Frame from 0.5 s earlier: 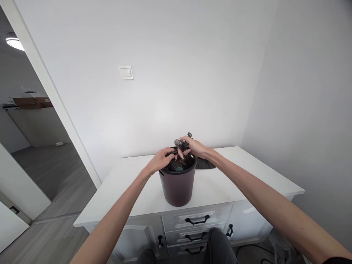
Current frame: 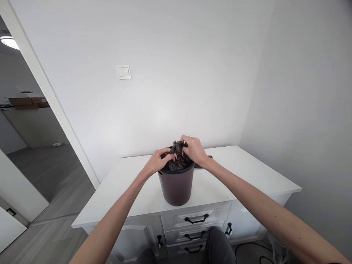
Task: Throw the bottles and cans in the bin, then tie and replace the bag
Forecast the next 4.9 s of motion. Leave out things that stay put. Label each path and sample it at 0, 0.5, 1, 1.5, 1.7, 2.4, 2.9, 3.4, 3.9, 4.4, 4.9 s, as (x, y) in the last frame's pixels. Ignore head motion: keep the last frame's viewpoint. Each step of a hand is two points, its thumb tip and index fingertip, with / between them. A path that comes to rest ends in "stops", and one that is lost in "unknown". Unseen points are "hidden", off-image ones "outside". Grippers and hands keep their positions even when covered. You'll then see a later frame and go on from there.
filled black trash bag: (178, 160) (174, 160) (173, 164) (174, 162) (174, 160) (215, 133) (220, 170) (216, 174) stops
left hand: (174, 153)/(174, 160) (174, 142)/(174, 149) (165, 147)/(163, 153) (176, 139)/(173, 147) (155, 138)/(159, 141) (152, 185)/(152, 190) stops
right hand: (186, 149)/(180, 147) (182, 149)/(173, 145) (186, 168)/(178, 164) (175, 160)/(180, 158) (175, 154)/(181, 155) (235, 116)/(238, 126) (237, 159)/(239, 163) (231, 169)/(235, 171) (232, 184)/(230, 186) (220, 184)/(229, 180) (231, 177)/(233, 178)

